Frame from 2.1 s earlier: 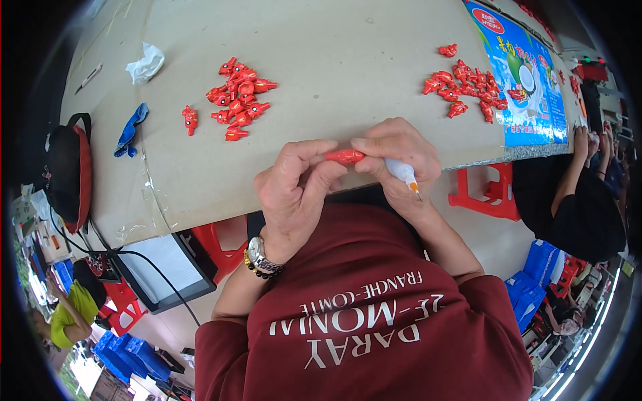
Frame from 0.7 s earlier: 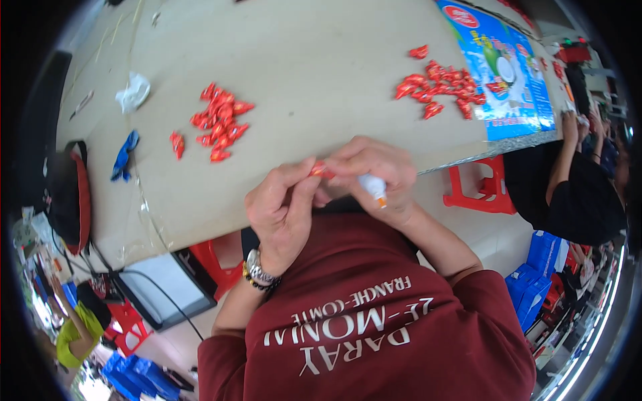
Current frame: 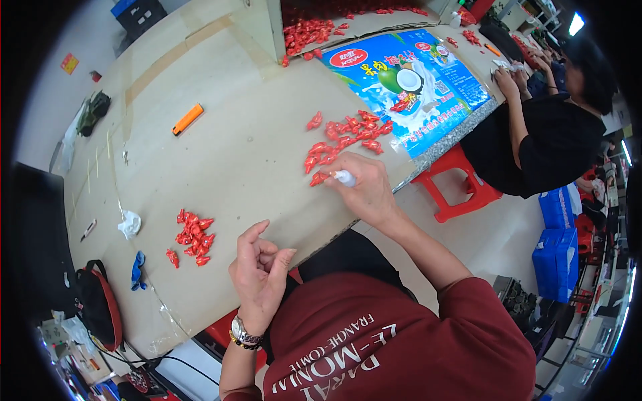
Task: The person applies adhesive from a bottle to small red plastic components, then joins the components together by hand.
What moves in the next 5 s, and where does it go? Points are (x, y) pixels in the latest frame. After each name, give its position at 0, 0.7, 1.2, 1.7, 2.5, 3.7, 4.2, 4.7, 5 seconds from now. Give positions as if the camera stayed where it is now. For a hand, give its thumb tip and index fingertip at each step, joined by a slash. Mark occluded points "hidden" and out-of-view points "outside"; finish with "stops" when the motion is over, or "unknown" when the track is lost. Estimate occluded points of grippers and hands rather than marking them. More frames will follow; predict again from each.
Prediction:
white glue bottle with orange nozzle: (345, 177) (373, 82) (358, 62) (271, 90) (195, 140) (196, 240) (199, 278) (184, 246) (179, 237)
handful of small red plastic parts: hidden hidden hidden hidden hidden hidden (235, 177) (250, 189) (250, 189)
left hand: (286, 248)/(262, 224) (274, 129)/(270, 113) (331, 93)/(319, 72) (276, 91)/(267, 83) (202, 134)/(191, 142) (203, 246)/(190, 229) (207, 288)/(191, 265) (182, 245)/(175, 238) (178, 236)/(180, 223)
right hand: (330, 181)/(331, 171) (359, 88)/(355, 82) (347, 76)/(344, 38) (315, 78)/(294, 45) outside (260, 157)/(259, 151) (234, 219)/(221, 193) (357, 14)/(358, 9) (354, 24)/(352, 15)

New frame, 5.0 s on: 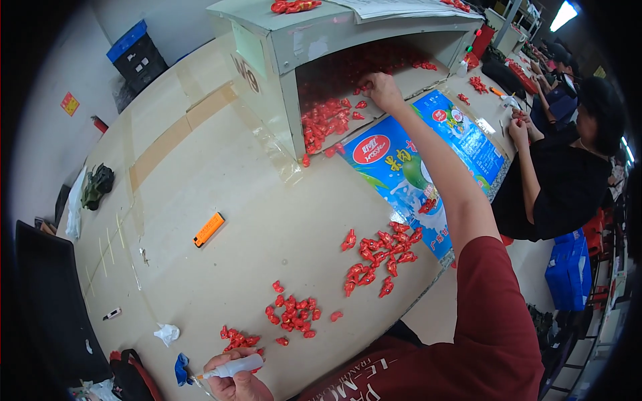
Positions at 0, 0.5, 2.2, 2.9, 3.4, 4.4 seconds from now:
white glue bottle with orange nozzle: (238, 366) (237, 363) (363, 359) (335, 327) (292, 342) (343, 359)
pointed red plastic head piece: hidden hidden hidden hidden (262, 365) (295, 363)
left hand: (236, 366)/(235, 354) (238, 365)/(240, 353) (244, 360)/(238, 359) (240, 338)/(240, 333) (259, 368)/(257, 359) (291, 366)/(295, 356)
right hand: (366, 92)/(363, 81) (380, 87)/(371, 79) (360, 372)/(363, 344) (333, 339)/(333, 310) (298, 352)/(288, 327) (345, 368)/(349, 348)

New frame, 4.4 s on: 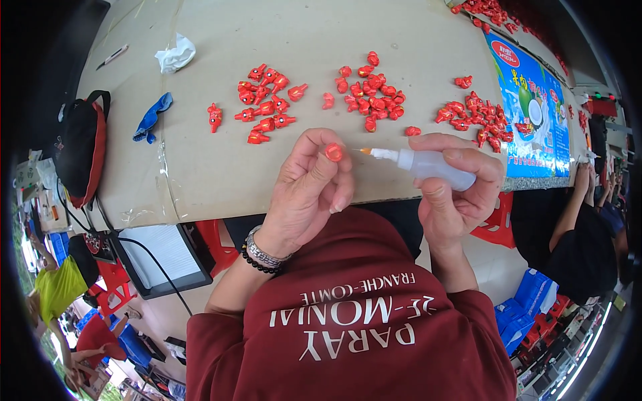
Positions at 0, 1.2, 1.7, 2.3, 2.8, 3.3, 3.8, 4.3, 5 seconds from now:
white glue bottle with orange nozzle: (433, 167) (416, 175) (420, 179) (419, 183) (410, 187) (407, 185) (407, 187) (415, 188) (416, 185)
left hand: (329, 151)/(338, 144) (331, 154)/(339, 148) (336, 155)/(333, 147) (330, 153)/(325, 141) (332, 154)/(328, 146) (331, 154)/(330, 144) (330, 152)/(327, 142) (331, 156)/(325, 144) (327, 155)/(320, 142)
right hand: (425, 184)/(455, 155) (399, 190)/(432, 166) (401, 195)/(433, 172) (400, 203)/(430, 181) (388, 201)/(421, 185) (383, 198)/(417, 188) (384, 201)/(418, 191) (394, 207)/(428, 187) (396, 203)/(428, 183)

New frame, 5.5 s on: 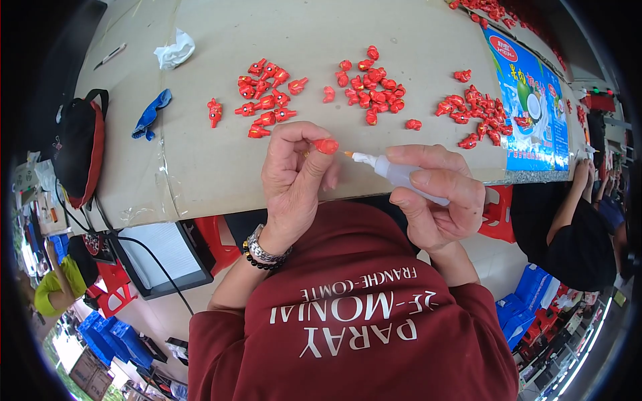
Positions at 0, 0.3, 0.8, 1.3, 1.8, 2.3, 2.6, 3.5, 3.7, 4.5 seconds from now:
white glue bottle with orange nozzle: (409, 177) (414, 174) (444, 146) (421, 121) (393, 121) (420, 107) (425, 122) (411, 140) (392, 147) (402, 145)
pointed red plastic head piece: (326, 145) (323, 143) (319, 141) (307, 164) (315, 169) (342, 148) (351, 143) (330, 137) (288, 141) (307, 148)
rounded red plastic body piece: (371, 117) (371, 117) (371, 117) (371, 117) (377, 119) (383, 122) (380, 126) (380, 130) hidden hidden
left hand: (328, 148)/(319, 135) (324, 147)/(320, 136) (318, 143)/(315, 133) (304, 165)/(305, 154) (311, 168)/(314, 161) (333, 149)/(342, 144) (344, 143)/(348, 135) (326, 140)/(328, 130) (283, 142)/(287, 132) (298, 152)/(304, 141)
right hand: (388, 193)/(423, 174) (392, 188)/(427, 171) (423, 158)/(460, 137) (397, 121)/(404, 100) (390, 123)/(378, 111) (389, 118)/(391, 109) (376, 131)/(386, 117) (381, 137)/(398, 133) (379, 144)/(389, 138) (392, 144)/(387, 130)

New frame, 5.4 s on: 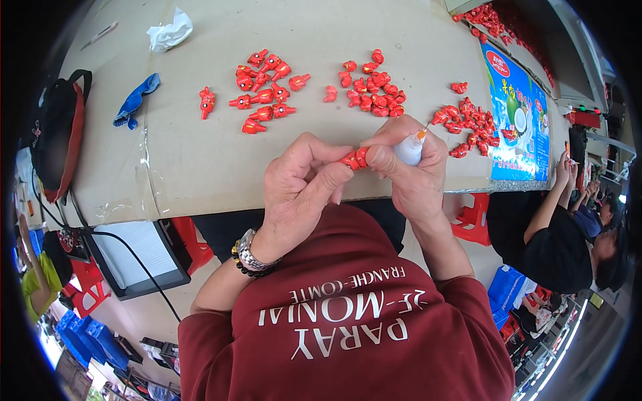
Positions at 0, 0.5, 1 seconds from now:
right hand: (365, 150)/(373, 151) (366, 152)/(369, 150) (364, 149)/(367, 137)

